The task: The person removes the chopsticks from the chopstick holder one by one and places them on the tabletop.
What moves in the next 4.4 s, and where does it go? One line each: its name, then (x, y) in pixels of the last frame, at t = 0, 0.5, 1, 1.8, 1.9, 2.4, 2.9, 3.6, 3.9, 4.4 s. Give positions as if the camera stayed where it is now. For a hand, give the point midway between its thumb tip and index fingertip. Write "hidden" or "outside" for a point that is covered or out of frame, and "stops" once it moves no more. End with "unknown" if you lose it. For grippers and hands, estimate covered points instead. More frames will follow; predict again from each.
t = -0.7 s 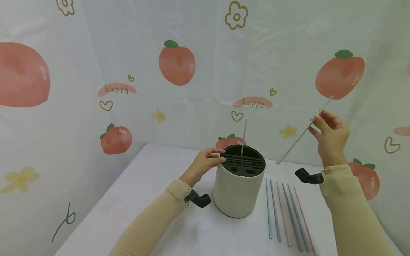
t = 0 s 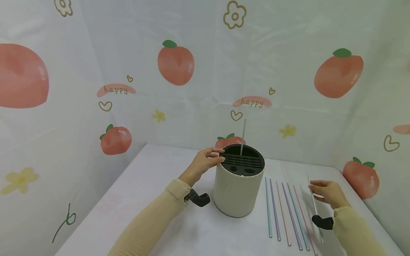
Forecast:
pale green chopstick: (315, 208) (311, 216) stops
pale green chopstick: (242, 146) (242, 146) (242, 146) (242, 146) (242, 146) (242, 146) (242, 146) (242, 146) (244, 145) (282, 121)
right hand: (310, 186) (305, 201) (304, 202) (304, 198) (302, 190) (280, 134) (251, 123) (241, 129) (245, 126) (298, 99)

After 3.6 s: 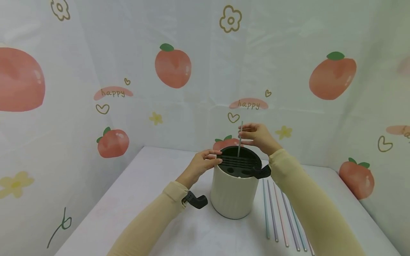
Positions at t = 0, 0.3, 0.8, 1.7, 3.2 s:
pale green chopstick: (239, 148) (241, 147) (278, 123) (318, 214) (313, 221)
right hand: (238, 131) (242, 128) (293, 100) (309, 186) (305, 202)

